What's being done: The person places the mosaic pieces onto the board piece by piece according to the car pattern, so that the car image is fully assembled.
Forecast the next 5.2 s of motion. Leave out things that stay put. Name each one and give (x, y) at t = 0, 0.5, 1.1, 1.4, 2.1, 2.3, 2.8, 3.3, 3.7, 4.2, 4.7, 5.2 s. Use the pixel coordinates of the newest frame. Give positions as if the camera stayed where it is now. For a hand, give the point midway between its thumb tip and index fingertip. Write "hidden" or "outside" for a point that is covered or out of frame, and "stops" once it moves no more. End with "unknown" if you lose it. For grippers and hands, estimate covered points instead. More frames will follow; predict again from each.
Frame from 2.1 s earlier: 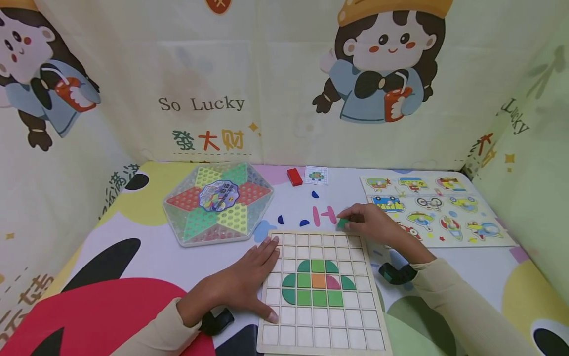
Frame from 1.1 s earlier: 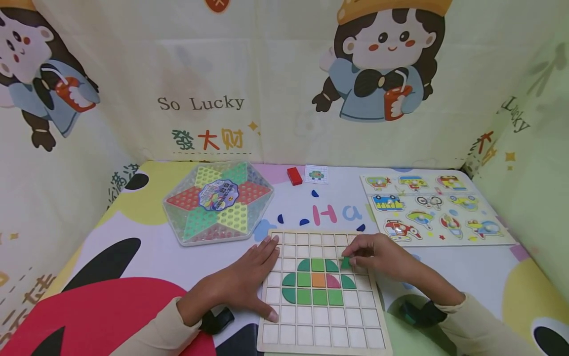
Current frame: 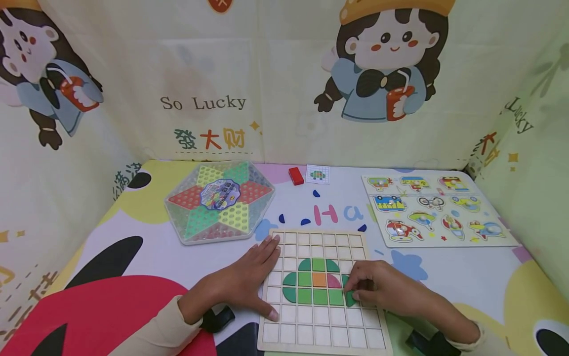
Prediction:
blue semicircle mosaic piece: (362, 228) (362, 228) (362, 228) (362, 228) (362, 228) (362, 228) (360, 227) (361, 227) (362, 227) (355, 231) (339, 256) (336, 274)
right hand: (349, 299) (345, 296) (349, 295) (354, 267) (369, 228) (366, 226) (364, 230) (364, 229) (364, 230) (356, 234) (339, 258) (334, 280)

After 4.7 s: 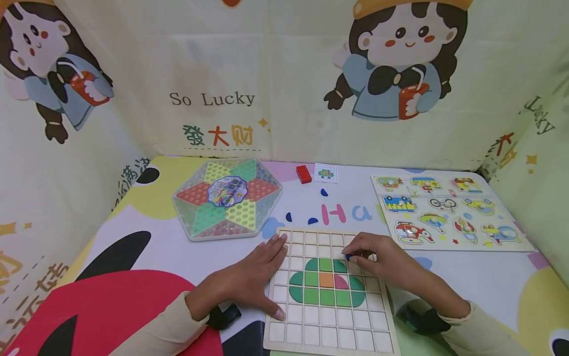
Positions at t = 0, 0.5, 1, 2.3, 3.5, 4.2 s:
blue semicircle mosaic piece: (348, 257) (345, 276) (345, 304) (343, 321) stops
right hand: (348, 260) (342, 282) (342, 309) (338, 327) (341, 305) (328, 258)

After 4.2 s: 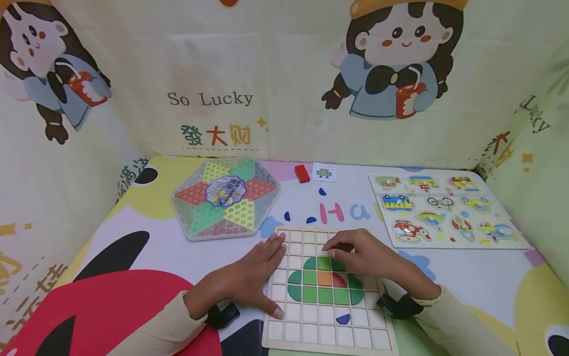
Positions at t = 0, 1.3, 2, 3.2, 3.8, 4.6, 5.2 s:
blue semicircle mosaic piece: (311, 220) (309, 221) (314, 221) (328, 245) (335, 275) (339, 301) (341, 314)
right hand: (326, 256) (307, 220) (311, 223) (328, 250) (333, 279) (338, 306) (339, 318)

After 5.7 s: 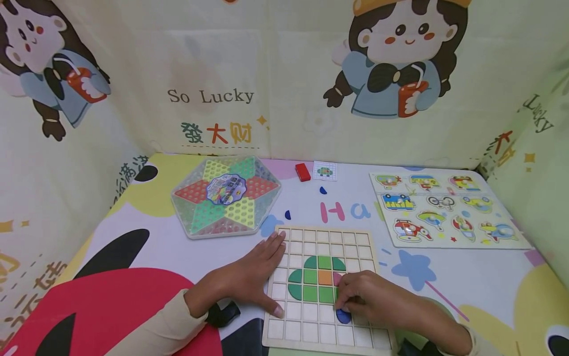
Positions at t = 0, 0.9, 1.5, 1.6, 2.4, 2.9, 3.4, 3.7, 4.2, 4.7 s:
blue semicircle mosaic piece: (323, 190) (323, 190) (323, 190) (323, 190) (323, 190) (322, 191) (321, 190) (320, 193) (321, 205) (318, 225)
right hand: (339, 316) (334, 251) (327, 224) (325, 218) (323, 193) (323, 188) (321, 192) (321, 195) (321, 207) (321, 227)

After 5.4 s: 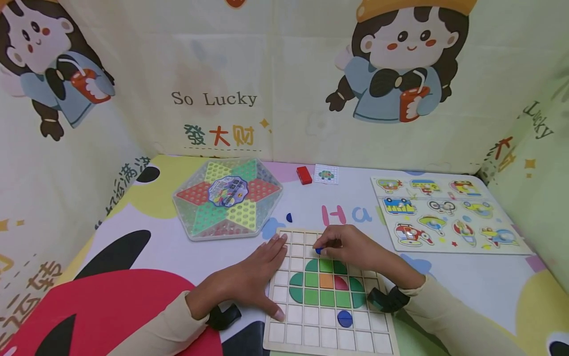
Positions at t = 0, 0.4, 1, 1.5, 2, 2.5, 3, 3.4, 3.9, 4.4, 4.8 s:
blue semicircle mosaic piece: (318, 250) (315, 276) (312, 296) (307, 319) (310, 320) stops
right hand: (317, 254) (314, 279) (310, 301) (305, 324) (305, 326) (294, 282) (292, 234) (289, 218) (282, 214) (284, 216) (287, 219)

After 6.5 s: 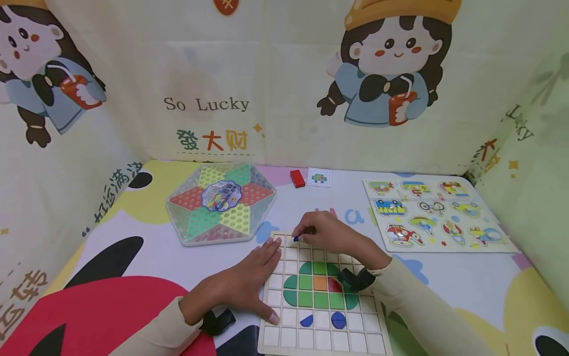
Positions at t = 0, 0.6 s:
blue semicircle mosaic piece: (296, 238) (301, 288)
right hand: (296, 240) (302, 291)

